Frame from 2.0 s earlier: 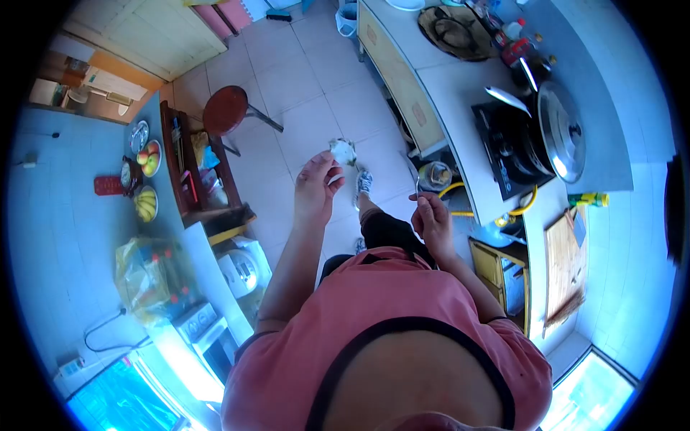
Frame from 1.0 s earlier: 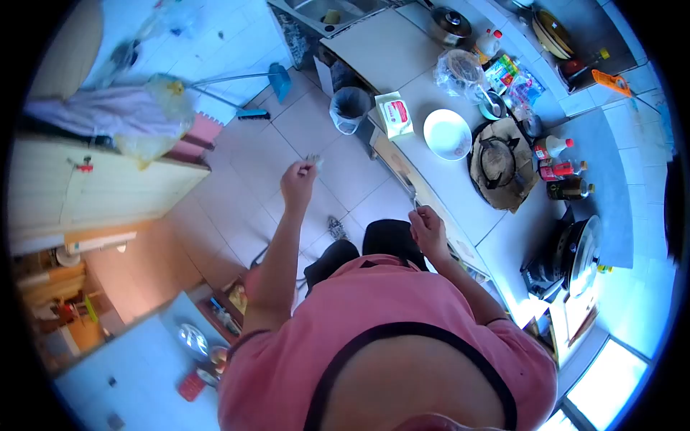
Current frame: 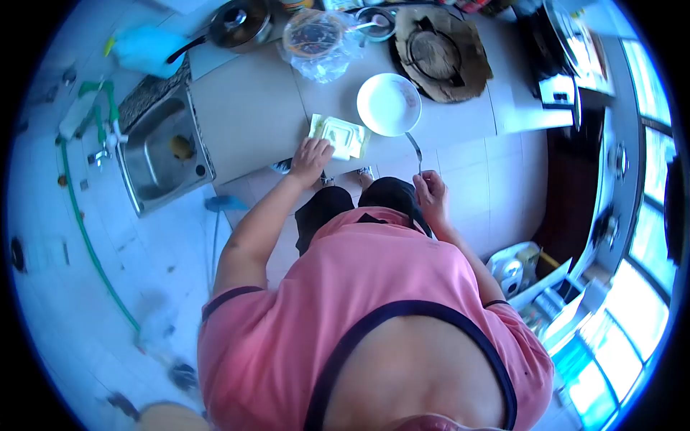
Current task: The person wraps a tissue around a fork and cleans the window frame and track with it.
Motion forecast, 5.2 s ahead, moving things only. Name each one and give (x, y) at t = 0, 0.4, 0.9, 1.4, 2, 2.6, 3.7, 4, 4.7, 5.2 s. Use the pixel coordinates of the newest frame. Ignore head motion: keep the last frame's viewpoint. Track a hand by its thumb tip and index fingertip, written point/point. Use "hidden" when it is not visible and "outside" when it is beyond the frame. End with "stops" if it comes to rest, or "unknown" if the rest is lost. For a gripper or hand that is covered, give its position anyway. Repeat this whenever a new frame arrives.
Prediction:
metal fork: (419, 159) (415, 174) (417, 180) (419, 184) (416, 203) (443, 208) (582, 238) (607, 208) (633, 167) (636, 143)
white wet tissue: hidden hidden hidden hidden (336, 127) (340, 128) (573, 229) (604, 217) (626, 162) (631, 130)
left hand: (325, 159)/(331, 150) (331, 139)/(337, 136) (338, 136)/(341, 127) (342, 134)/(336, 133) (340, 139)/(339, 137) (338, 131)/(338, 127) (574, 226)/(571, 222) (607, 213)/(603, 212) (622, 158)/(620, 160) (632, 128)/(630, 127)
right hand: (416, 178)/(415, 184) (406, 188)/(405, 192) (408, 195)/(406, 198) (410, 199)/(410, 200) (408, 213)/(406, 212) (431, 223)/(429, 223) (578, 234)/(576, 233) (608, 222)/(606, 222) (632, 167)/(630, 166) (635, 139)/(633, 138)

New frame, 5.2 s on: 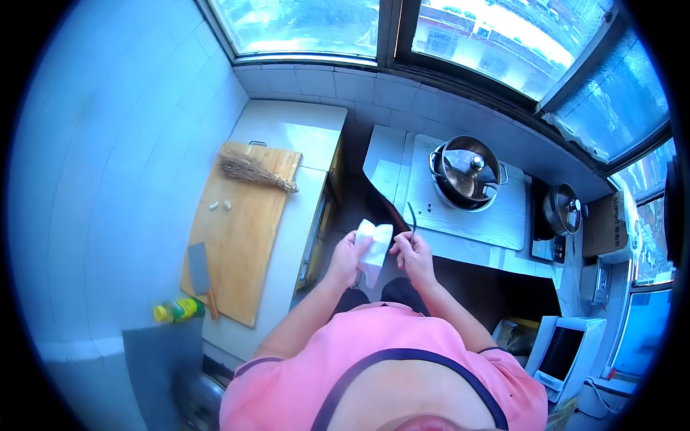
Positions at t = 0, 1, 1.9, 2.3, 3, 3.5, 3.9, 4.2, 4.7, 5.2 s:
metal fork: (414, 226) (401, 133) (326, 57) (325, 58) (338, 69) (354, 68) (358, 69) (369, 73) stops
white wet tissue: (373, 247) (314, 85) (316, 59) (317, 57) (320, 71) (335, 60) (347, 62) (357, 66) (357, 70) (355, 74)
left hand: (369, 236)/(369, 234) (315, 80)/(313, 78) (314, 58)/(307, 54) (316, 60)/(312, 53) (313, 65)/(317, 65) (332, 56)/(331, 56) (343, 62)/(340, 60) (351, 61)/(353, 62) (356, 65)/(359, 65) (356, 69)/(361, 69)
right hand: (400, 237)/(396, 241) (407, 140)/(402, 129) (334, 65)/(322, 56) (335, 69)/(324, 56) (340, 65)/(338, 67) (350, 61)/(342, 63) (358, 65)/(351, 64) (367, 68)/(364, 67) (372, 70)/(366, 65) (376, 85)/(361, 72)

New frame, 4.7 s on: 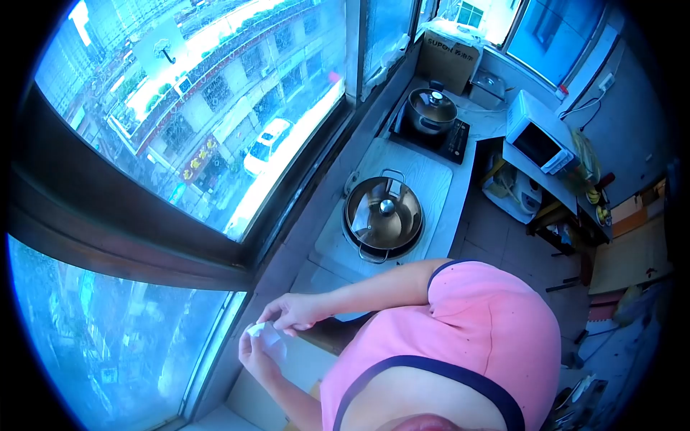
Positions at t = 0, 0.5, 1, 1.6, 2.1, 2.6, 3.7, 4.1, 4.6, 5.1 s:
metal fork: (276, 325) (280, 327) (268, 331) (274, 335) (260, 325) (260, 328) (244, 342) (233, 360) (221, 381) (211, 399)
white wet tissue: (268, 338) (272, 341) (261, 338) (255, 335) (247, 322) (239, 317) (229, 312) (231, 308) (219, 331) (201, 386)
left hand: (254, 333)/(253, 326) (261, 334)/(258, 325) (249, 336)/(245, 329) (247, 332)/(246, 328) (242, 324)/(246, 317) (236, 317)/(244, 314) (236, 314)/(232, 313) (235, 310)/(235, 311) (222, 333)/(221, 332) (205, 390)/(200, 387)
right hand: (279, 327)/(262, 326) (297, 323)/(274, 336) (277, 334)/(263, 331) (264, 342)/(244, 324) (274, 323)/(255, 331) (264, 330)/(249, 324) (324, 307)/(319, 311) (318, 316)/(313, 319) (327, 308)/(323, 312) (333, 311)/(329, 314)

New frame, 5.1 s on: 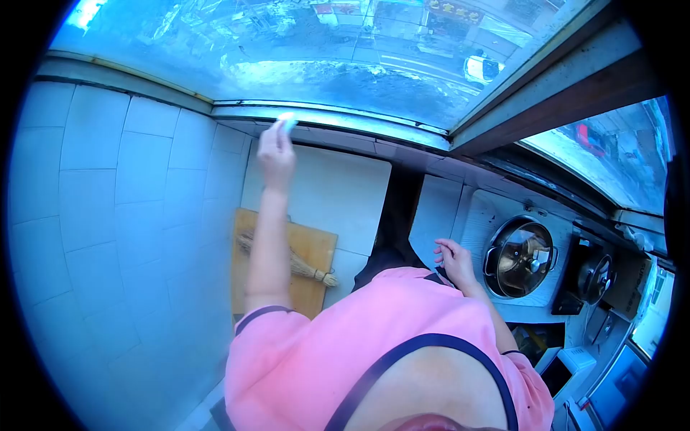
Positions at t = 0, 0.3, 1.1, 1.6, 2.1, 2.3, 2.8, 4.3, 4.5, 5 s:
metal fork: (274, 141) (333, 147) (332, 122) (267, 120) (241, 125) (232, 125) (235, 137) (238, 124) (224, 126) (324, 200)
white wet tissue: (287, 122) (369, 128) (371, 124) (302, 114) (271, 111) (261, 111) (261, 114) (270, 113) (254, 112) (306, 182)
left hand: (284, 130)/(283, 121) (362, 136)/(368, 127) (351, 133)/(368, 119) (284, 127)/(296, 110) (255, 126)/(263, 110) (246, 128)/(253, 111) (255, 129)/(256, 114) (259, 124)/(267, 109) (245, 123)/(250, 110) (299, 182)/(302, 167)
right hand: (442, 247)/(436, 243) (441, 243)/(436, 236) (432, 244)/(426, 239) (429, 241)/(423, 235) (428, 239)/(423, 234) (434, 241)/(428, 234) (434, 246)/(429, 241) (428, 238)/(424, 234) (443, 244)/(439, 239) (411, 231)/(405, 220)

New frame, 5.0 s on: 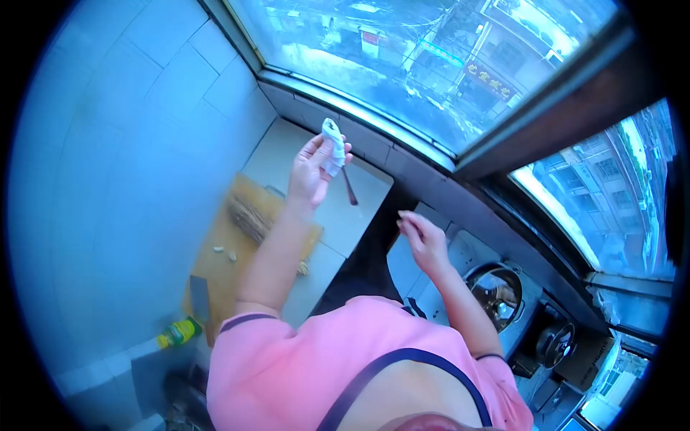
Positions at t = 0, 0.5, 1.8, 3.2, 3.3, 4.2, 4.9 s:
metal fork: (342, 166) (344, 241) (325, 120) (331, 102) (329, 99) (331, 104) (323, 102)
white wet tissue: (333, 145) (318, 225) (300, 111) (309, 99) stops
left hand: (328, 142)/(335, 133) (303, 225)/(313, 218) (286, 115)/(286, 104) (306, 86)/(304, 86) (309, 85)/(305, 85) (310, 97)/(312, 92) (307, 95)/(308, 91)
right hand: (406, 224)/(403, 213) (348, 251)/(342, 240) (336, 128)/(323, 117) (345, 118)/(330, 101) (343, 114)/(329, 97) (341, 123)/(328, 103) (336, 123)/(324, 103)

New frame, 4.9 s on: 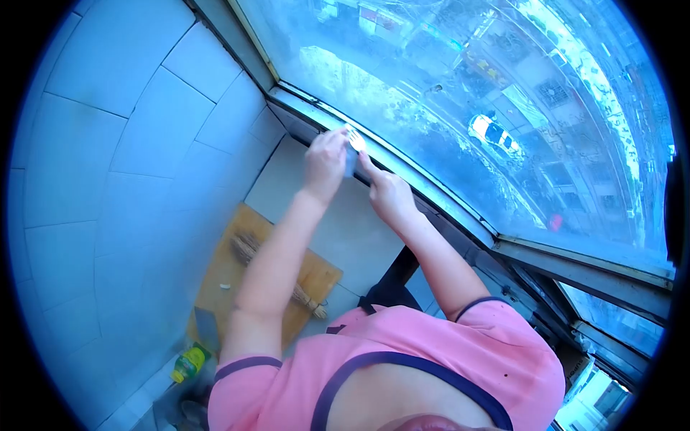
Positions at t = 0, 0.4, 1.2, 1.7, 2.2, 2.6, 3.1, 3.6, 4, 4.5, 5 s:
metal fork: (363, 154) (357, 152) (338, 138) (348, 144) (345, 136) (329, 127) (324, 126) (339, 133) (330, 127) (312, 117) (304, 111)
white wet tissue: (350, 152) (344, 138) (327, 124) (337, 130) (333, 132) (320, 125) (315, 115) (327, 121) (319, 116) (303, 107) (295, 101)
left hand: (344, 145)/(347, 139) (336, 141)/(340, 136) (320, 129)/(323, 124) (330, 138)/(333, 129) (323, 132)/(327, 125) (310, 122)/(312, 107) (309, 120)/(313, 113) (320, 130)/(326, 119) (313, 123)/(320, 116) (292, 110)/(299, 103) (288, 107)/(292, 99)
right hand: (378, 185)/(364, 157) (368, 179)/(355, 151) (351, 162)/(337, 139) (363, 168)/(347, 143) (360, 154)/(343, 137) (341, 143)/(326, 127) (340, 145)/(325, 128) (353, 149)/(338, 132) (347, 145)/(331, 128) (325, 131)/(311, 116) (313, 120)/(302, 108)

